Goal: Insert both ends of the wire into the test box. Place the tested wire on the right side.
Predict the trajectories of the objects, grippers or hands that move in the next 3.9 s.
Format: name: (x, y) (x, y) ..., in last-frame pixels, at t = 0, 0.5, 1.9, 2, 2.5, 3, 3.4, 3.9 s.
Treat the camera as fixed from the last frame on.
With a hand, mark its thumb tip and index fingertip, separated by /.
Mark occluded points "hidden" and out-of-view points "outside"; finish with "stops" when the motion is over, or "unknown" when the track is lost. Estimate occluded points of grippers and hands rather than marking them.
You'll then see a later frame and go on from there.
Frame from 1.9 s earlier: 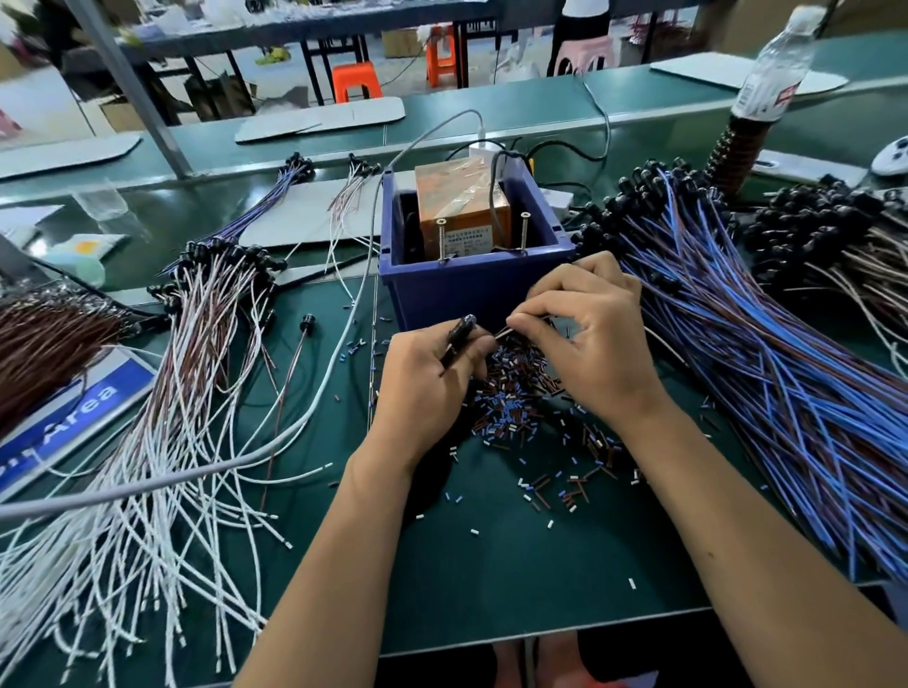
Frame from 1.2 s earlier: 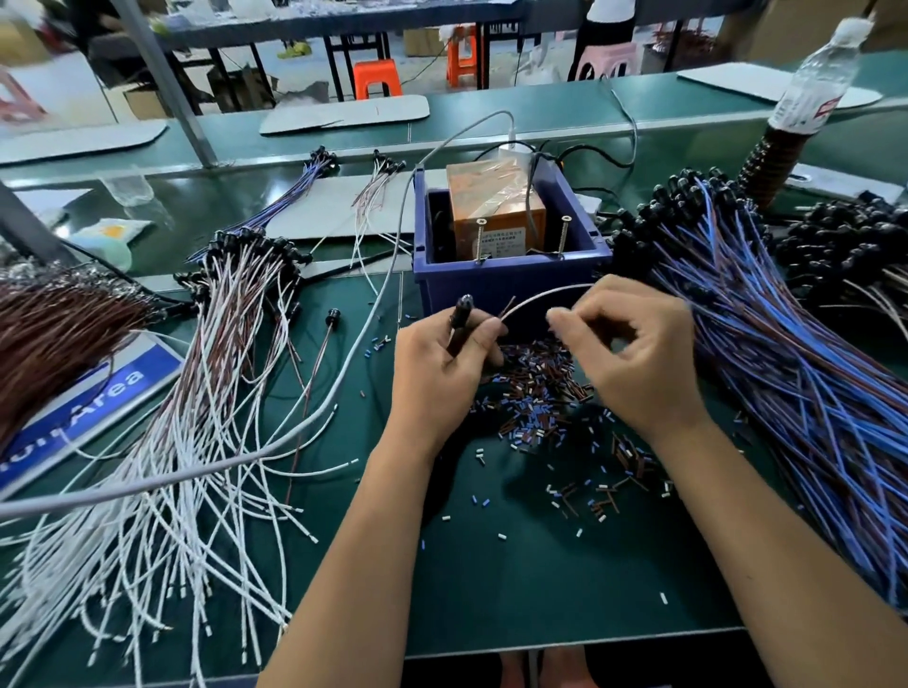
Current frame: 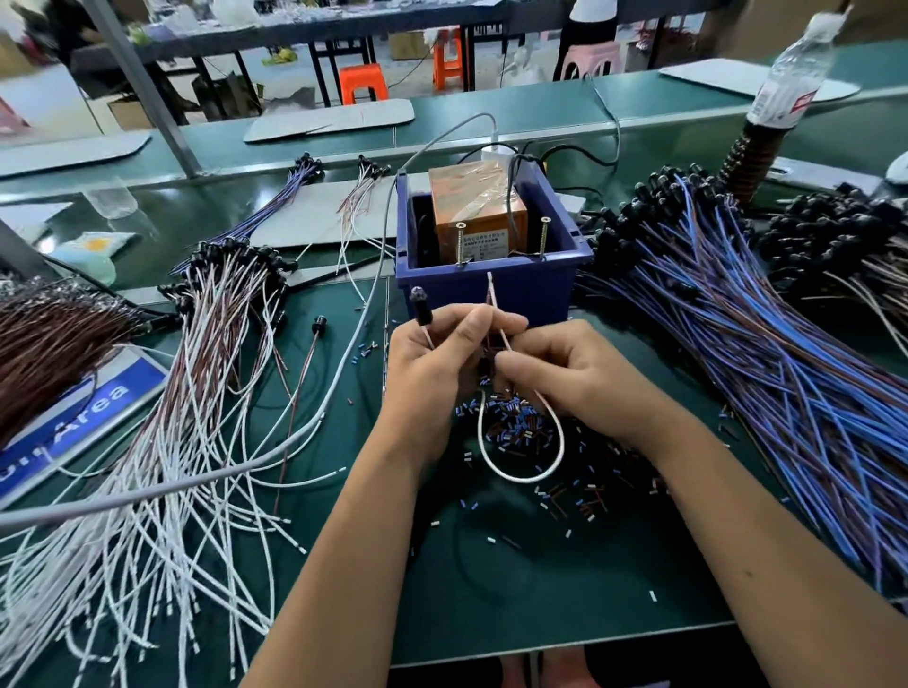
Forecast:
white and brown wire with black lamp socket: (497, 468) (437, 495) (506, 417) (507, 420) (507, 420) (862, 444) outside outside
left hand: (488, 316)/(514, 330) (502, 335)/(518, 354) (433, 277)/(441, 269) (439, 277)/(448, 271) (428, 272)/(437, 263) (883, 177)/outside outside outside
right hand: (502, 349)/(506, 391) (550, 297)/(535, 309) (571, 248)/(555, 248) (569, 249)/(553, 249) (576, 253)/(562, 254) outside outside outside

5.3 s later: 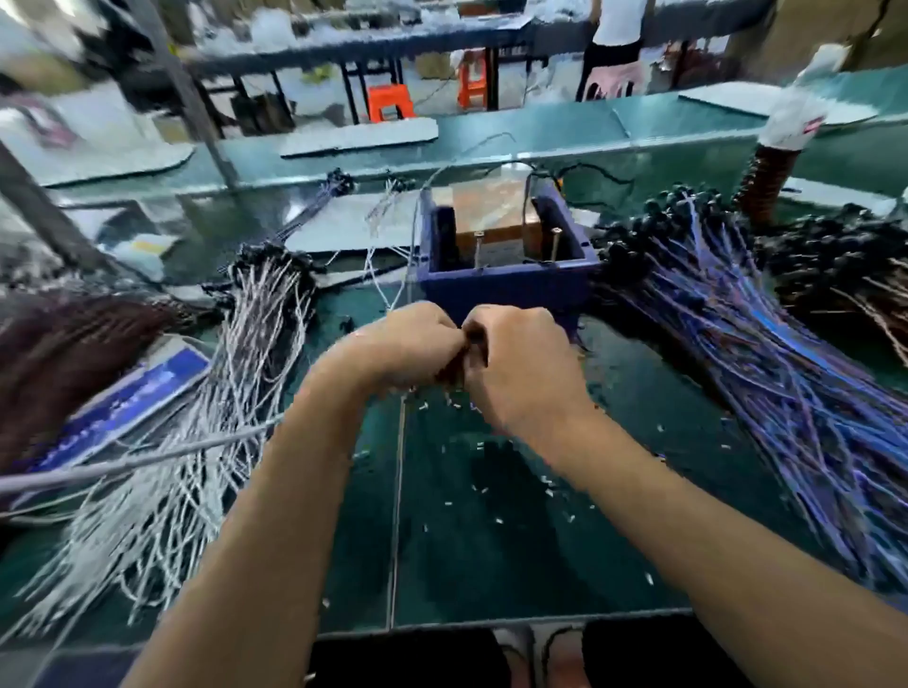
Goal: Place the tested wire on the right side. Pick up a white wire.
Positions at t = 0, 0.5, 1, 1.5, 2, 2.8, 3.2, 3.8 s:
white and brown wire with black lamp socket: hidden hidden (338, 349) (431, 226) (537, 317) (527, 340) (522, 332) (532, 283)
left hand: (448, 349)/(451, 373) (317, 335)/(308, 332) (355, 253)/(357, 275) (318, 133)/(326, 158) (511, 343)/(522, 313) (503, 338)/(499, 361) (473, 325)/(475, 348) (476, 308)/(489, 310)
right hand: (466, 350)/(463, 347) (338, 366)/(333, 374) (337, 306)/(335, 341) (488, 233)/(491, 261) (533, 312)/(547, 314) (532, 348)/(536, 349) (559, 363)/(559, 367) (647, 275)/(619, 261)

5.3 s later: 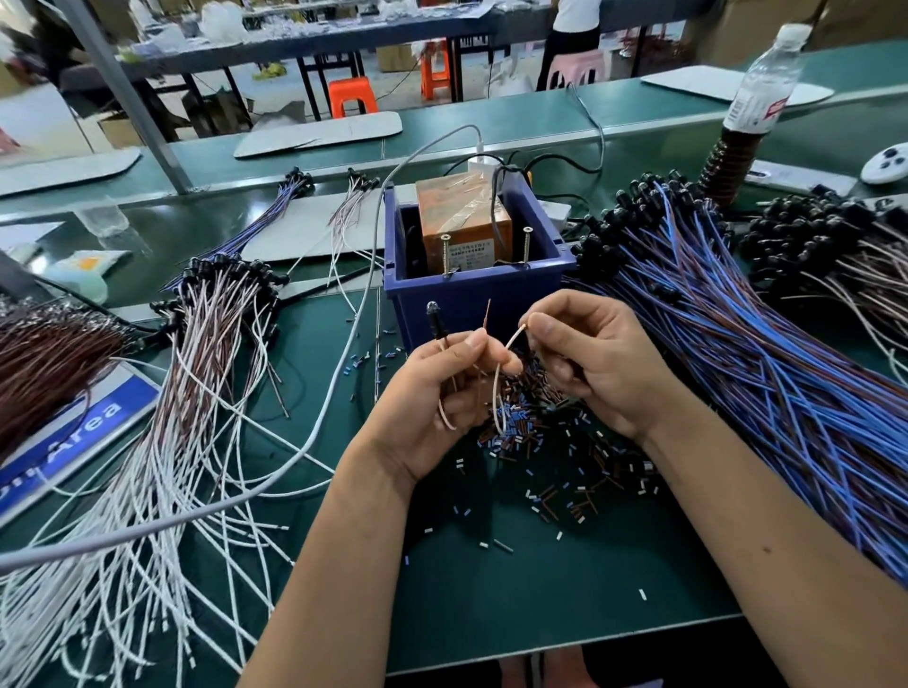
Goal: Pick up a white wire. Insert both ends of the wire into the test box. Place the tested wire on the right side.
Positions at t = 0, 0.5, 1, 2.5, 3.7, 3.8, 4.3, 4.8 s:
white and brown wire with black lamp socket: (495, 411) (493, 395) (500, 353) (569, 320) outside outside outside outside
left hand: (489, 338)/(505, 362) (483, 325)/(505, 351) (438, 299)/(468, 304) (514, 271)/(521, 264) outside outside outside (907, 210)/(855, 235)
right hand: (532, 326)/(525, 331) (519, 328)/(497, 334) (565, 273)/(547, 283) (659, 243)/(635, 252) outside outside outside outside

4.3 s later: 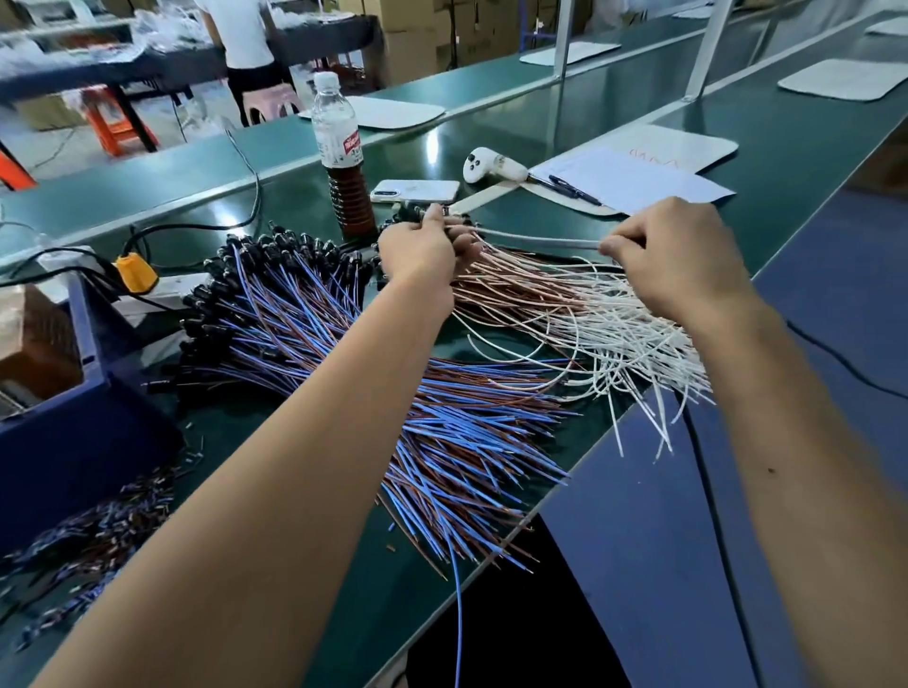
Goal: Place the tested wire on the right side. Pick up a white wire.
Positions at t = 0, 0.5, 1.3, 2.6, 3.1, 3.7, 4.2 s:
white and brown wire with black lamp socket: (532, 238) (518, 269) hidden hidden hidden hidden hidden
left hand: (438, 214)/(456, 231) (448, 216)/(430, 243) (137, 354)/(131, 399) outside outside outside outside
right hand: (608, 238)/(618, 263) (569, 283)/(571, 302) (153, 426)/(179, 426) outside outside outside outside

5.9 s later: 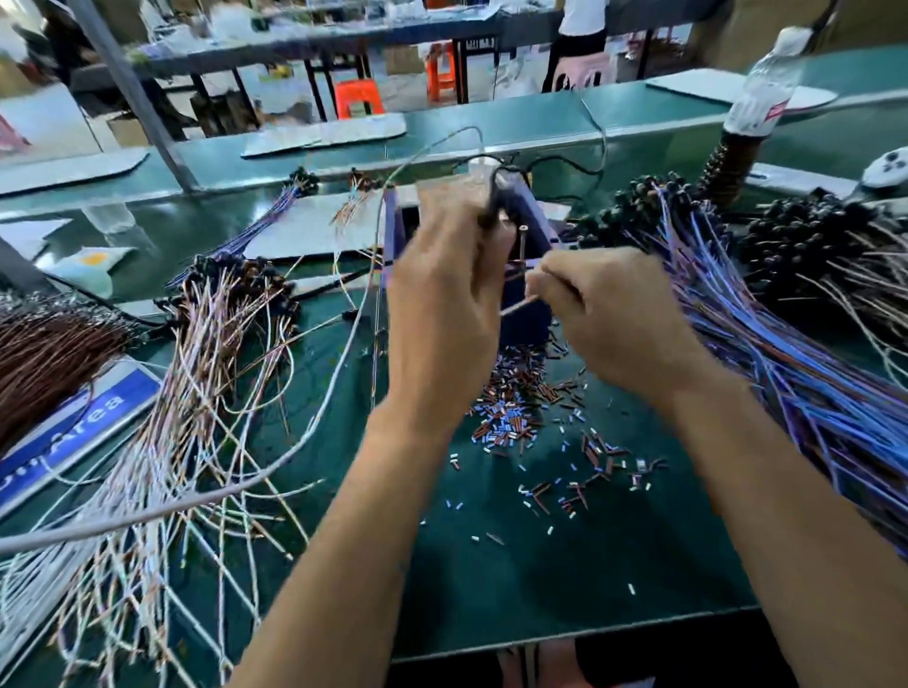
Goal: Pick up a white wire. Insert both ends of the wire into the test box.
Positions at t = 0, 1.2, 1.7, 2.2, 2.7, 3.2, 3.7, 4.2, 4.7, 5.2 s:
white and brown wire with black lamp socket: (516, 305) (509, 403) (515, 387) (499, 379) (460, 415) (463, 484) (469, 480) (500, 434) (482, 421) (480, 418)
left hand: (491, 221)/(484, 225) (470, 326)/(473, 342) (475, 326)/(476, 342) (509, 321)/(527, 326) (468, 305)/(489, 313) (493, 329)/(511, 346) (484, 320)/(504, 332) (469, 301)/(493, 312) (423, 282)/(422, 275) (429, 286)/(437, 282)
right hand: (534, 269)/(547, 298) (517, 342)/(532, 359) (570, 374)/(578, 367) (480, 387)/(513, 410) (457, 411)/(489, 422) (552, 302)/(542, 322) (547, 301)/(531, 320) (558, 222)/(542, 230) (561, 257)/(552, 256) (555, 267)/(545, 273)

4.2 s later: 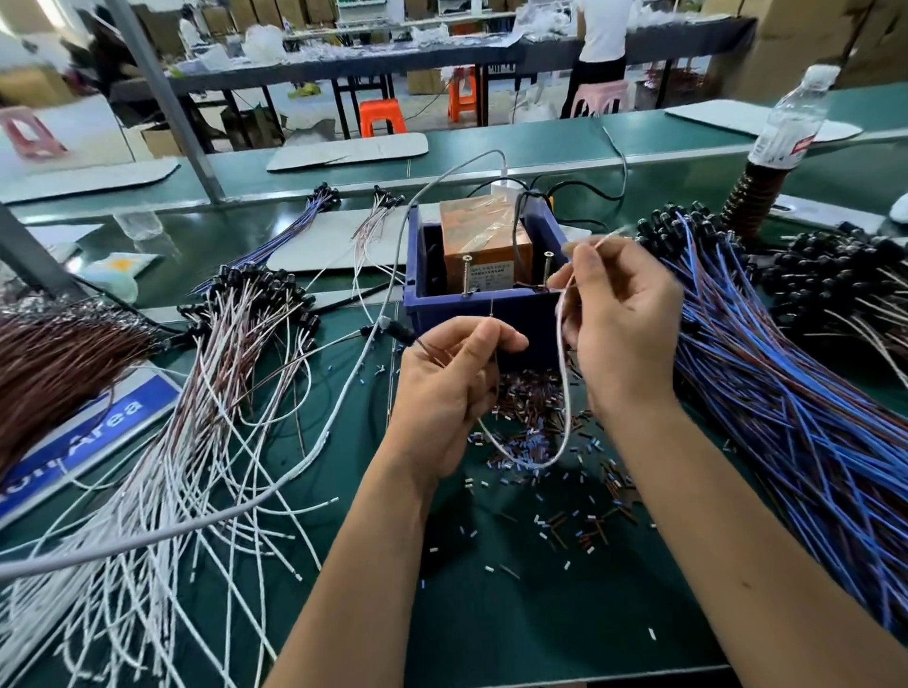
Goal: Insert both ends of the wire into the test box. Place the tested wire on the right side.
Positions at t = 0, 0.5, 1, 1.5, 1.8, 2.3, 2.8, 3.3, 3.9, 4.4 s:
white and brown wire with black lamp socket: (518, 461) (498, 447) (497, 444) (494, 441) (590, 444) outside outside outside outside hidden
left hand: (492, 325)/(515, 337) (445, 304)/(444, 296) (452, 307)/(459, 305) (441, 302)/(452, 304) (590, 256)/(606, 261) outside outside outside outside (892, 241)/(896, 269)
right hand: (583, 250)/(567, 257) (584, 284)/(576, 283) (579, 293)/(568, 299) (576, 299)/(567, 302) (664, 272)/(651, 278) outside outside outside outside (884, 296)/(899, 312)

